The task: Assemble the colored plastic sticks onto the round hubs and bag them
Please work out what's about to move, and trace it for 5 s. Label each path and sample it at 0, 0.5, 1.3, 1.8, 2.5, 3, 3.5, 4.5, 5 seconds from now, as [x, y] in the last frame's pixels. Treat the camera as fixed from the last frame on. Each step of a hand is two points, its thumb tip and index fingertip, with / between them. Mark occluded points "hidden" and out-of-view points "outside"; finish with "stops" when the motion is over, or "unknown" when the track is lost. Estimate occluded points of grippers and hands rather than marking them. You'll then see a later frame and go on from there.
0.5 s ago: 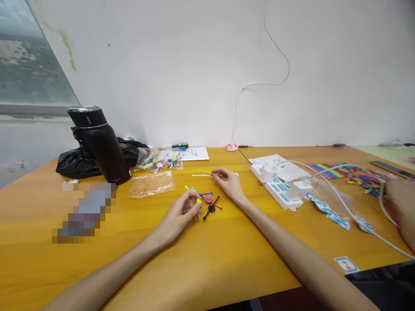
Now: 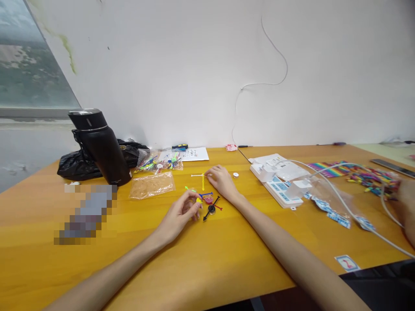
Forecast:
yellow round hub: [198, 200] [197, 198] [196, 204] [195, 201] [196, 201] [230, 175] stops
black plastic stick: [211, 208] [211, 208] [211, 208] [211, 208] [211, 208] [211, 208] [211, 208] [196, 200] [188, 194]
black round hub: [211, 208] [211, 208] [211, 208] [211, 208] [211, 208] [211, 208] [211, 208] [200, 201] [191, 194]
left hand: [202, 203]/[201, 201] [199, 199]/[199, 200] [200, 200]/[200, 202] [199, 199]/[199, 201] [196, 197]/[199, 206] [196, 196]/[203, 204] [194, 197]/[198, 200] [186, 190]/[185, 188] [195, 198]/[197, 198]
right hand: [208, 176]/[205, 177] [206, 183]/[209, 183] [217, 181]/[217, 183] [203, 175]/[203, 177] [196, 206]/[195, 198] [229, 175]/[230, 173] [210, 191]/[212, 193] [207, 202]/[210, 209] [199, 197]/[201, 206]

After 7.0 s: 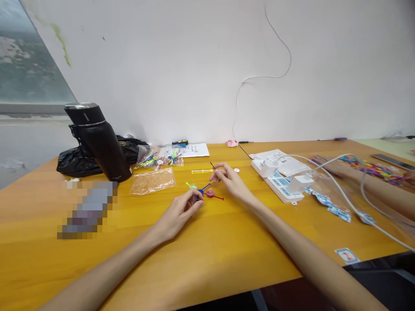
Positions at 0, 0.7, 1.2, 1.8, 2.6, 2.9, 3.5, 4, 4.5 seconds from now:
black plastic stick: [215, 168] [199, 170] stops
black round hub: [195, 200] [196, 200] [195, 195] [218, 165] [239, 175] [246, 179] stops
blue plastic stick: [204, 188] [204, 188] [204, 188] [204, 188] [204, 188] [204, 188] [194, 180] [195, 184] [194, 185]
blue round hub: [200, 192] [200, 192] [200, 192] [200, 192] [200, 192] [200, 192] [193, 181] [195, 187] [194, 189]
red plastic stick: [215, 195] [215, 195] [215, 195] [215, 195] [215, 195] [214, 197] [214, 202] [211, 208] [213, 214]
red round hub: [209, 194] [209, 194] [209, 194] [209, 194] [209, 194] [209, 194] [208, 197] [206, 202] hidden
left hand: [204, 201]/[204, 203] [205, 203]/[205, 205] [198, 195]/[198, 195] [194, 190]/[199, 195] [190, 189]/[191, 190] [195, 193]/[193, 192] [192, 186]/[192, 178] [195, 189]/[195, 187] [198, 193]/[201, 191]
right hand: [217, 170]/[214, 170] [200, 168]/[199, 170] [199, 202]/[190, 192] [216, 169]/[213, 165] [233, 167]/[239, 174] [208, 188]/[209, 194] [201, 185]/[201, 192] [198, 193]/[196, 185] [198, 196]/[193, 187]

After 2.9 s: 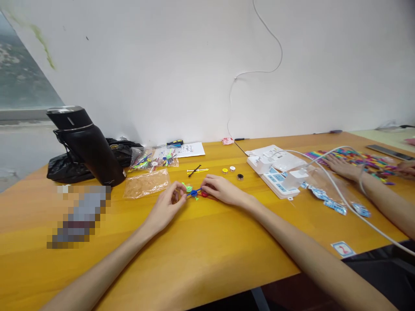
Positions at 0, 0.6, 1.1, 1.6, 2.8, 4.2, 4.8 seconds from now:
blue plastic stick: [194, 193] [184, 181] [186, 185] [185, 186] hidden [189, 184] [184, 190]
blue round hub: [194, 193] [185, 182] [188, 188] [187, 190] [186, 200] [182, 192] [176, 191]
red plastic stick: [209, 197] [207, 202] [203, 209] [206, 214] hidden [205, 211] [205, 211]
red round hub: [204, 194] [200, 197] [199, 203] hidden hidden [201, 206] [201, 206]
left hand: [188, 194]/[186, 193] [184, 188]/[184, 179] [188, 190]/[188, 188] [191, 194]/[194, 192] [193, 203]/[193, 202] [188, 194]/[188, 198] [187, 190]/[185, 191]
right hand: [201, 188]/[203, 194] [192, 186]/[194, 193] [190, 194]/[188, 186] [190, 197]/[185, 188] [191, 204]/[186, 201] [195, 193]/[190, 191] [192, 194]/[191, 191]

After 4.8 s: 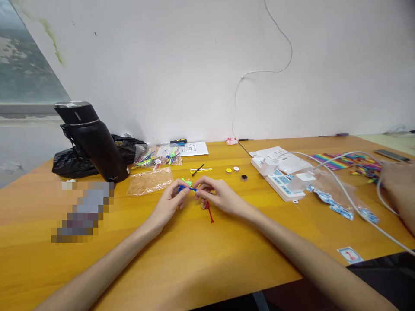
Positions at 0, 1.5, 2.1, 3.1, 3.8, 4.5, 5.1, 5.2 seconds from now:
blue plastic stick: [189, 188] [197, 175] stops
blue round hub: [181, 189] [184, 192] [194, 189] hidden [231, 180] stops
red plastic stick: [210, 212] [210, 212] [210, 212] [210, 212] [200, 192] [195, 193] [197, 195] [197, 195]
red round hub: [206, 205] [206, 205] [206, 205] [206, 205] [197, 192] [193, 192] [193, 197] [193, 197]
left hand: [191, 188]/[189, 190] [186, 184]/[189, 188] [188, 185]/[198, 191] [192, 193]/[195, 194] [200, 198]/[199, 194] [196, 193]/[196, 201] [200, 199]/[196, 206] [200, 199]/[196, 207]
right hand: [197, 193]/[195, 190] [200, 186]/[195, 182] [195, 194]/[195, 188] [213, 178]/[217, 180] [196, 199]/[191, 192] [195, 199]/[191, 192] [191, 206]/[195, 196] [191, 207]/[196, 195]

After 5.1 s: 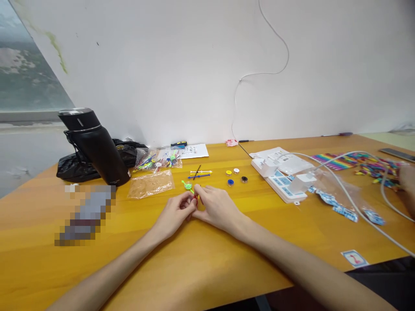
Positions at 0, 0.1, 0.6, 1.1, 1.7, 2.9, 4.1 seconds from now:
red plastic stick: [196, 198] [196, 197] [194, 201] [200, 178] [194, 188] [199, 172] [200, 173]
red round hub: [193, 200] [193, 200] [190, 201] [178, 196] [174, 189] hidden [200, 183]
left hand: [199, 201]/[196, 209] [199, 202]/[196, 209] [197, 204]/[197, 208] [187, 198]/[188, 198] [187, 186]/[186, 190] [185, 187]/[184, 192] [184, 184]/[193, 187]
right hand: [191, 209]/[195, 198] [191, 210]/[196, 198] [194, 208]/[195, 204] [202, 187]/[197, 184] [200, 187]/[198, 190] [211, 175]/[208, 173] [199, 188]/[199, 182]

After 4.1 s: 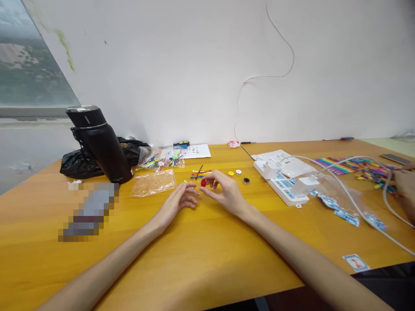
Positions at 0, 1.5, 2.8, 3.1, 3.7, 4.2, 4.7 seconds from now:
red round hub: [204, 183] [226, 179] stops
green plastic stick: [188, 184] [193, 190] [196, 198] [195, 199] [197, 191] [197, 197] [199, 201]
green round hub: hidden [191, 188] [195, 193] [195, 196] stops
left hand: [188, 184]/[196, 187] [187, 197]/[194, 188] [193, 190]/[190, 196] [197, 194]/[194, 192] [198, 195]/[197, 195] [198, 195]/[199, 194] [198, 198]/[199, 198]
right hand: [202, 188]/[202, 183] [223, 176]/[225, 176] [197, 205]/[191, 186] [197, 199]/[197, 194] [197, 199]/[194, 195] [197, 200]/[196, 195] [198, 198]/[199, 200]

